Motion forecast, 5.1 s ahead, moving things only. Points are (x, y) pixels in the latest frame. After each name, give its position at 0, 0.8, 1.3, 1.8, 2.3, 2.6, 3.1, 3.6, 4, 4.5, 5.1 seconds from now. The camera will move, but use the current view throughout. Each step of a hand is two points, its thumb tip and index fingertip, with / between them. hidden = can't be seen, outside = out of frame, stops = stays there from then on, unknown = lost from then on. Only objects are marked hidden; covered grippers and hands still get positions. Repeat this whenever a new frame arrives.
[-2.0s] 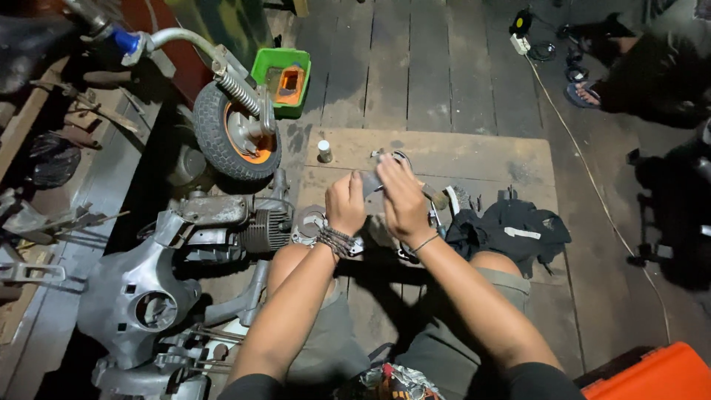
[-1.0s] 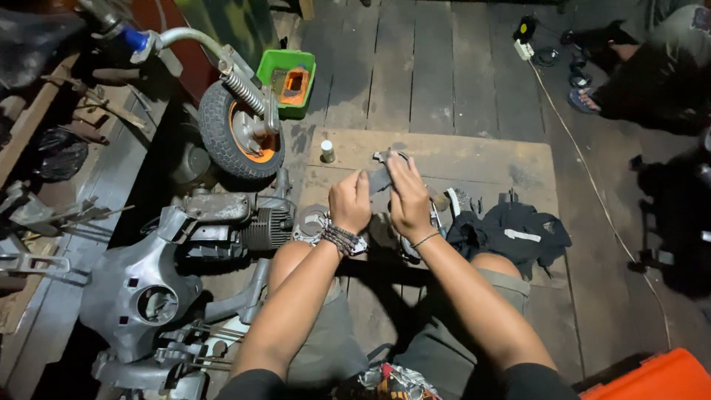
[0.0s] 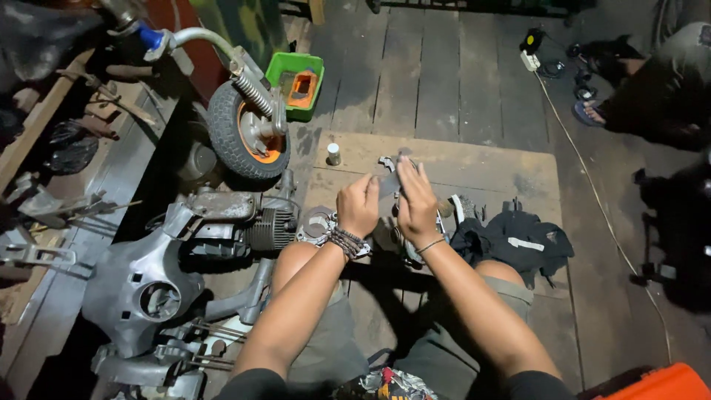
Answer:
small piece of sandpaper: (402, 160) (389, 170) (396, 166) (399, 164) (384, 175) (397, 167) (380, 175) (396, 169) (394, 164) (385, 175) (395, 168)
left hand: (376, 178)/(376, 178) (368, 175)/(370, 194) (358, 173)/(363, 197) (363, 174)/(372, 191) (361, 175)/(369, 190) (366, 179)/(375, 186) (364, 173)/(369, 192) (372, 177)/(376, 190) (371, 176)/(377, 183) (370, 175)/(372, 193) (373, 180)/(377, 188)
right hand: (407, 188)/(397, 163) (392, 193)/(382, 174) (403, 189)/(390, 168) (400, 187)/(391, 166) (384, 196)/(369, 177) (395, 192)/(389, 168) (377, 210)/(366, 187) (402, 189)/(389, 167) (400, 187)/(392, 163) (388, 194)/(378, 176) (398, 187)/(389, 169)

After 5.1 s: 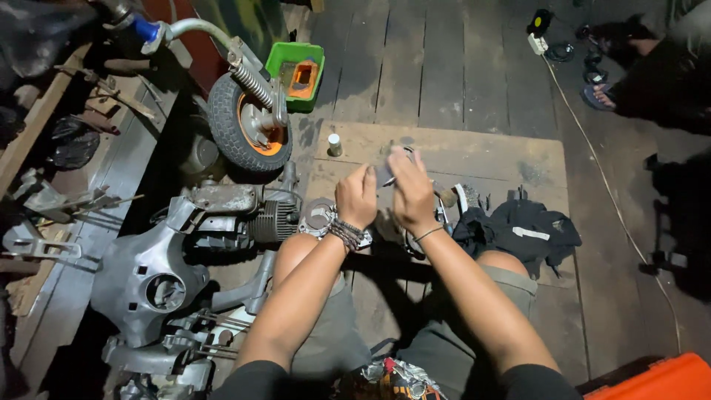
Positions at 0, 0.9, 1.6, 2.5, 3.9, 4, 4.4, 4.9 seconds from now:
small piece of sandpaper: (394, 157) (381, 164) (395, 156) (380, 166) (398, 153) (389, 162) (382, 164) (379, 159)
right hand: (398, 177)/(388, 158) (384, 186)/(373, 168) (400, 178)/(389, 155) (381, 192)/(372, 172) (402, 175)/(395, 155) (392, 184)/(382, 164) (383, 190)/(372, 171) (386, 190)/(374, 169)

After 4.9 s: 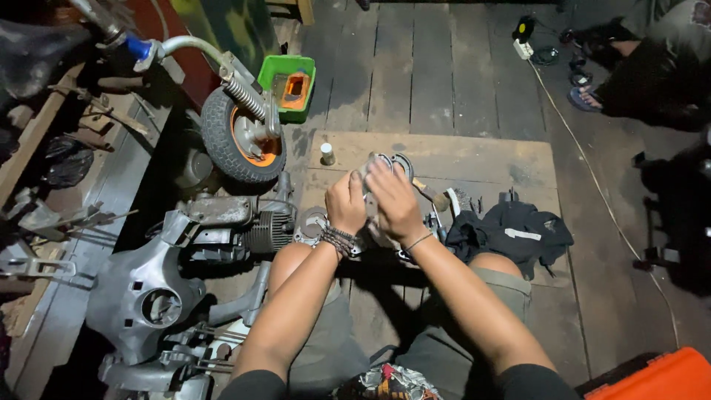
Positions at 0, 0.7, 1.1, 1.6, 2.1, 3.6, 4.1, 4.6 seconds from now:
small piece of sandpaper: (370, 166) (370, 167) (370, 167) (379, 164) (388, 159) (384, 162) (371, 168) (377, 167)
left hand: (354, 172)/(362, 190) (351, 171)/(361, 181) (352, 173)/(363, 183) (361, 174)/(365, 186) (361, 176)/(366, 178) (359, 175)/(363, 171) (357, 173)/(365, 190) (351, 173)/(361, 193)
right hand: (377, 195)/(365, 175) (367, 203)/(357, 182) (374, 195)/(362, 175) (385, 193)/(374, 170) (393, 182)/(381, 163) (391, 186)/(380, 164) (372, 196)/(361, 179) (382, 192)/(372, 171)

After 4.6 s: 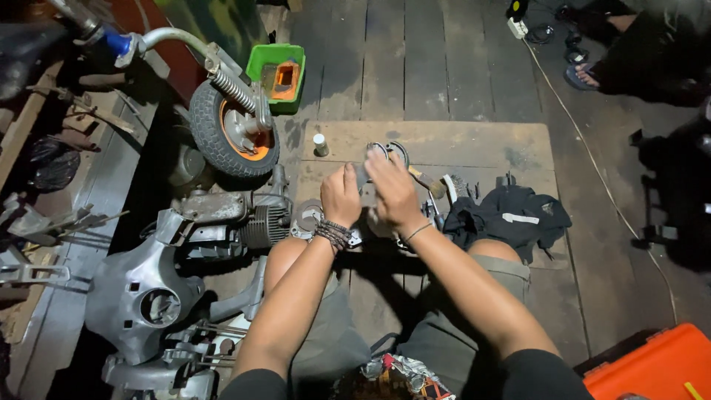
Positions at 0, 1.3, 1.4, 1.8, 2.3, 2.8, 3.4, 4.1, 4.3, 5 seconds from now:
left hand: (343, 166)/(354, 186) (353, 177)/(356, 184) (351, 175)/(353, 185) (353, 176)/(358, 180) (354, 179)/(359, 171) (356, 175)/(364, 174) (353, 178)/(359, 171) (354, 178)/(357, 183) (352, 178)/(357, 182) (353, 178)/(358, 176)
right hand: (376, 185)/(365, 163) (383, 177)/(372, 156) (375, 188)/(361, 165) (366, 195)/(354, 173) (383, 175)/(370, 155) (372, 188)/(359, 170) (384, 177)/(370, 157) (382, 178)/(371, 157) (376, 182)/(363, 163) (376, 181)/(364, 161)

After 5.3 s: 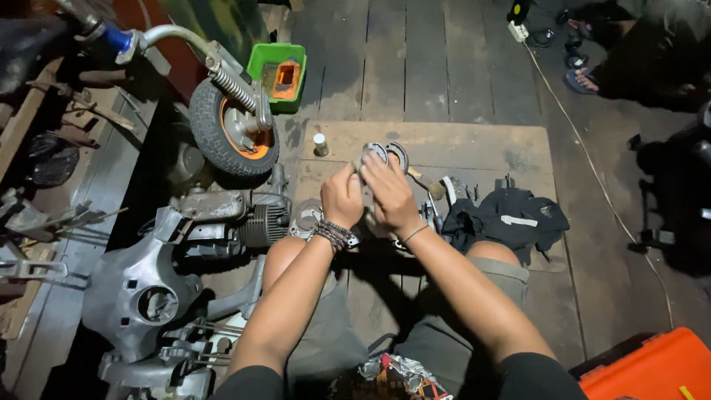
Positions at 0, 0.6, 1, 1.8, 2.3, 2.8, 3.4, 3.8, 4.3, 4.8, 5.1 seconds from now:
small piece of sandpaper: (363, 161) (363, 161) (367, 160) (378, 155) (365, 163) (371, 160) (364, 159) (366, 162) (378, 150) (368, 159) (376, 159)
right hand: (373, 189)/(359, 166) (371, 188)/(358, 168) (375, 187)/(361, 166) (384, 175)/(371, 156) (374, 188)/(358, 170) (380, 179)/(365, 161) (377, 182)/(361, 164) (377, 186)/(360, 169) (390, 175)/(373, 150) (376, 184)/(361, 166) (384, 177)/(369, 161)

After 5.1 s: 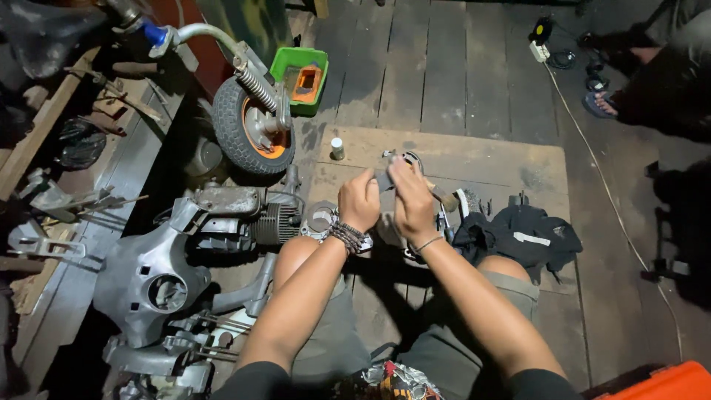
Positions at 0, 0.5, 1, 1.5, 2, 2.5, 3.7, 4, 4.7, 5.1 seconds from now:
right hand: (400, 185)/(387, 167) (391, 191)/(377, 173) (405, 179)/(394, 157) (400, 186)/(387, 166) (398, 183)/(387, 166) (405, 182)/(397, 161) (392, 191)/(378, 173) (398, 185)/(385, 167) (387, 191)/(374, 175) (390, 191)/(379, 172)

